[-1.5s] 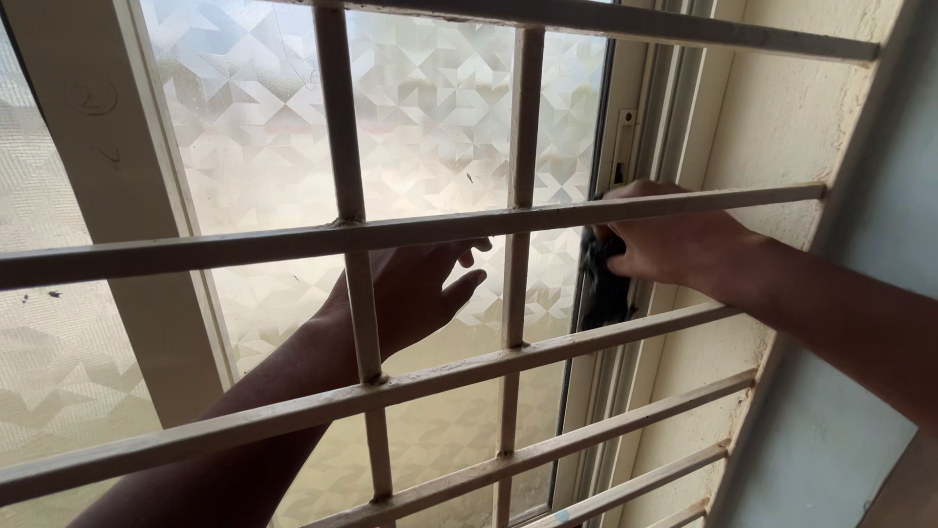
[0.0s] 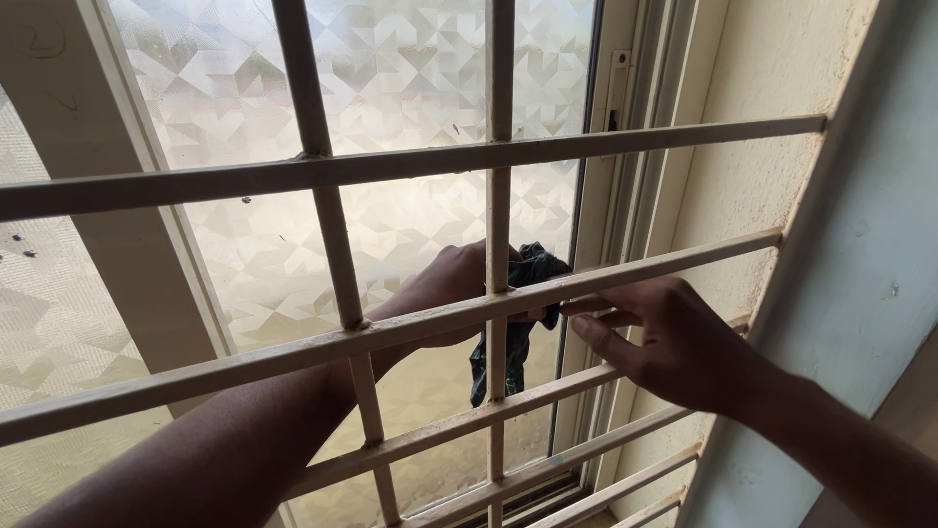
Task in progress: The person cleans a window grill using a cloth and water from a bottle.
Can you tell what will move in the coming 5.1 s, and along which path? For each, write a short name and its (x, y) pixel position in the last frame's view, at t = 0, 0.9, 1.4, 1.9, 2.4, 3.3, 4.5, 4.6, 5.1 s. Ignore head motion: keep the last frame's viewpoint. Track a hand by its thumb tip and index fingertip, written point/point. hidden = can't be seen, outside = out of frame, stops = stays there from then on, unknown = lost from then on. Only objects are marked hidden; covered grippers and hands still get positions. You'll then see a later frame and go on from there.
dark cleaning cloth: (520, 315) (571, 259) (581, 214) (464, 263) (411, 323) (284, 232) (297, 346) (297, 336) (330, 352)
left hand: (529, 306)/(516, 281) (488, 278)/(487, 253) (470, 288)/(471, 280) (448, 282)/(441, 287) (342, 303)/(338, 306) outside (315, 480)/(298, 464) (315, 419)/(307, 414) (297, 381)/(327, 354)
right hand: (581, 335)/(563, 295) (582, 271)/(580, 257) (582, 236)/(577, 213) (474, 269)/(482, 249) (388, 290)/(382, 279) (302, 304)/(261, 289) (358, 346)/(314, 377) (347, 337)/(299, 363) (395, 321)/(345, 356)

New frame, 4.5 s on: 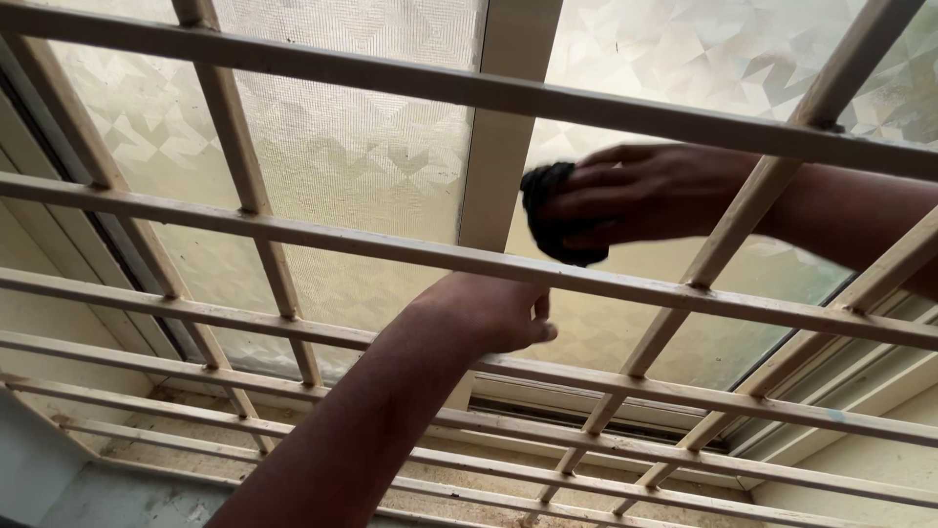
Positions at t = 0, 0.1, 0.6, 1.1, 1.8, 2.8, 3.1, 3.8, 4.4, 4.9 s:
dark cleaning cloth: (558, 213) (569, 204) (588, 231) (631, 240) (800, 317) (524, 402) outside outside outside outside
left hand: (551, 339)/(534, 318) (576, 289)/(563, 280) (560, 247)/(599, 232) (564, 289)/(632, 270) (713, 334)/(772, 332) (520, 452)/(521, 397) outside outside outside outside
right hand: (614, 236)/(565, 249) (614, 223)/(564, 231) (653, 225)/(589, 240) (831, 168)/(817, 170) outside (815, 429)/(812, 406) outside outside outside outside

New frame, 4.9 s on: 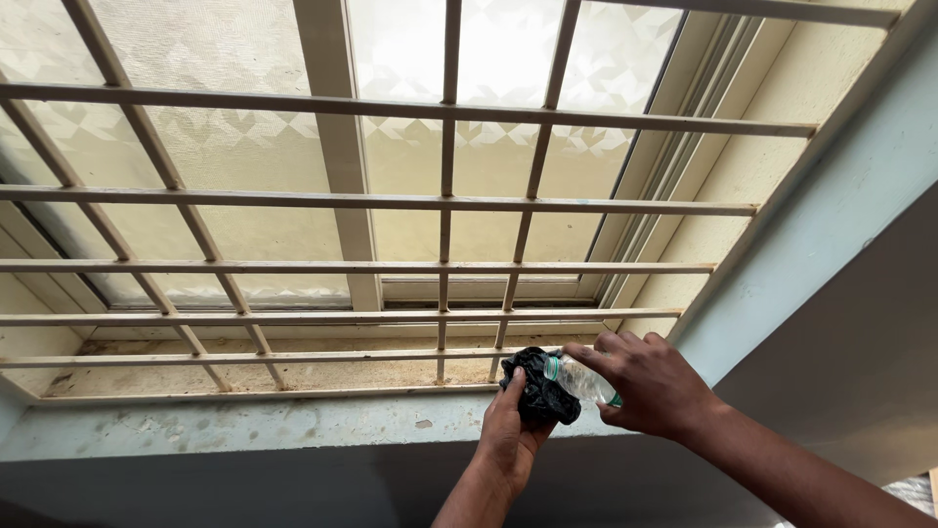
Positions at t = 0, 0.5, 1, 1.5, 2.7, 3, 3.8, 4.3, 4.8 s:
dark cleaning cloth: (539, 386) (532, 380) (532, 377) (534, 371) (535, 374) (545, 372) (547, 367) (577, 271) (551, 212)
clear plastic water bottle with green label: (592, 383) (597, 382) (618, 382) (618, 380) (593, 371) (610, 363) (608, 377) stops
left hand: (517, 374)/(534, 376) (512, 366)/(527, 367) (511, 364)/(527, 363) (512, 359)/(529, 361) (514, 360)/(530, 362) (524, 358)/(540, 358) (525, 354)/(541, 353) (566, 251)/(586, 258) (414, 244)/(425, 246)
right hand: (606, 411)/(564, 346) (604, 406)/(563, 340) (601, 406)/(567, 337) (606, 405)/(570, 339) (599, 404)/(580, 329) (587, 386)/(619, 327) (642, 406)/(682, 358) (587, 281)/(589, 239) (565, 215)/(571, 196)

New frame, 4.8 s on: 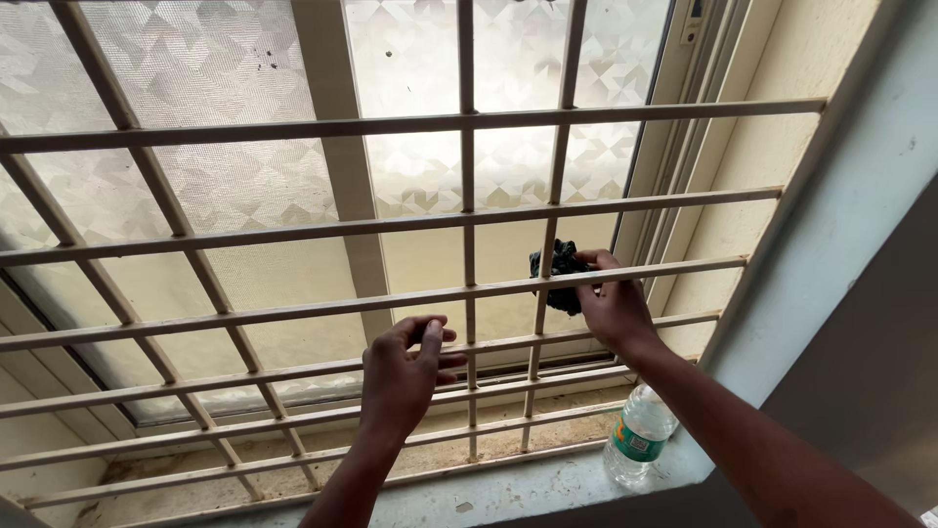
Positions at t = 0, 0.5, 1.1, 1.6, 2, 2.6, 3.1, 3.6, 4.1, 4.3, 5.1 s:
dark cleaning cloth: (561, 276) (556, 261) (571, 208) (531, 212) (559, 176) (517, 231) (611, 202) (583, 284) (588, 313) (523, 260) (475, 276)
left hand: (438, 325)/(447, 324) (470, 267)/(470, 242) (469, 211)/(466, 191) (468, 216)/(468, 197) (471, 195)/(467, 175) (484, 209)/(483, 168) stops
right hand: (576, 277)/(579, 258) (571, 261)/(578, 250) (581, 217)/(592, 200) (532, 228)/(529, 196) (543, 204)/(552, 166) (521, 239)/(501, 225) (608, 219)/(610, 192) (583, 264)/(574, 260) (577, 295)/(567, 290) (546, 265)/(524, 261) (512, 270)/(486, 271)

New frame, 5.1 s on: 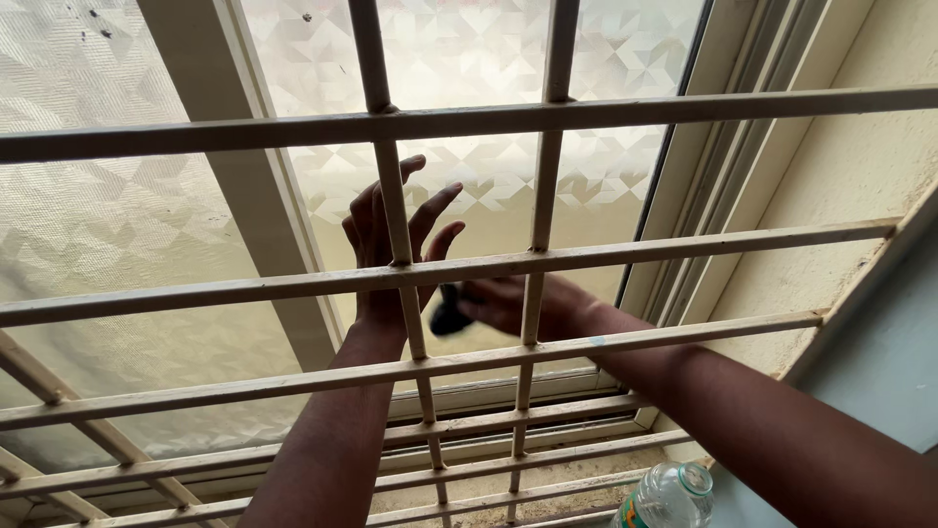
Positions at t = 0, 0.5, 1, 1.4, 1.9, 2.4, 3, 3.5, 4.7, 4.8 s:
dark cleaning cloth: (453, 308) (548, 290) (621, 224) (574, 294) (523, 273) (470, 255) (397, 313) (411, 327) (476, 388) (480, 381)
left hand: (465, 230)/(456, 184) (466, 231)/(459, 189) (468, 233)/(461, 191) (467, 232)/(461, 190) (505, 281)/(504, 228) (460, 263)/(460, 249) (373, 309)/(367, 328) (388, 353)/(383, 353) (475, 347)/(482, 368) (461, 373)/(462, 357)
right hand: (501, 300)/(467, 302) (566, 265)/(545, 259) (636, 234)/(631, 214) (589, 297)/(581, 274) (507, 273)/(521, 240) (513, 273)/(537, 236) (528, 275)/(531, 255) (540, 270)/(540, 252) (507, 321)/(505, 314) (509, 316)/(508, 310)

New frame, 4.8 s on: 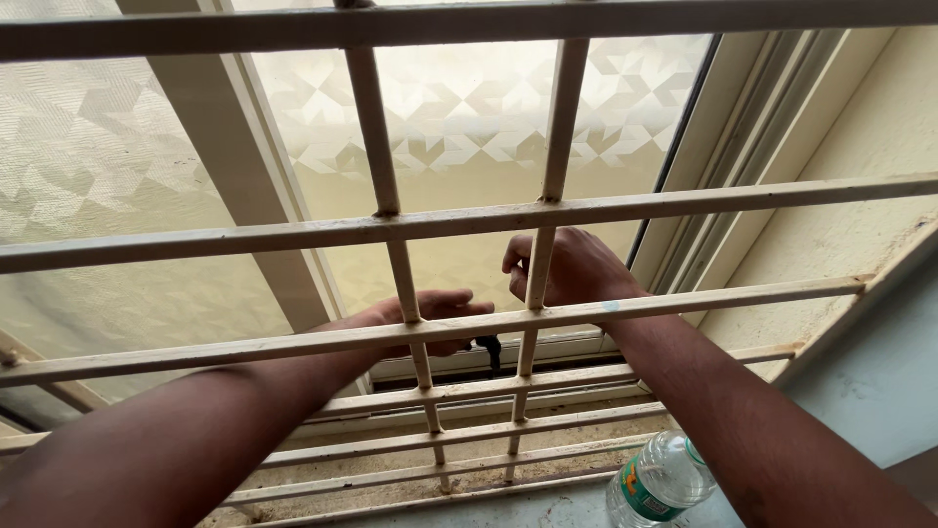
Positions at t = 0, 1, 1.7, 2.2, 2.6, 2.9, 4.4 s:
dark cleaning cloth: (485, 346) (481, 292) (494, 346) (555, 365) (594, 356) (575, 333) (452, 342)
left hand: (465, 338)/(466, 321) (482, 295)/(498, 237) (430, 344)/(441, 313) (440, 345)/(438, 320) (429, 339)/(439, 322) (434, 338)/(436, 341) (457, 340)/(453, 334)
right hand: (519, 278)/(518, 271) (489, 303)/(477, 250) (520, 354)/(489, 346) (538, 360)/(530, 349) (611, 331)/(610, 328) (607, 317)/(609, 309) (477, 308)/(457, 298)

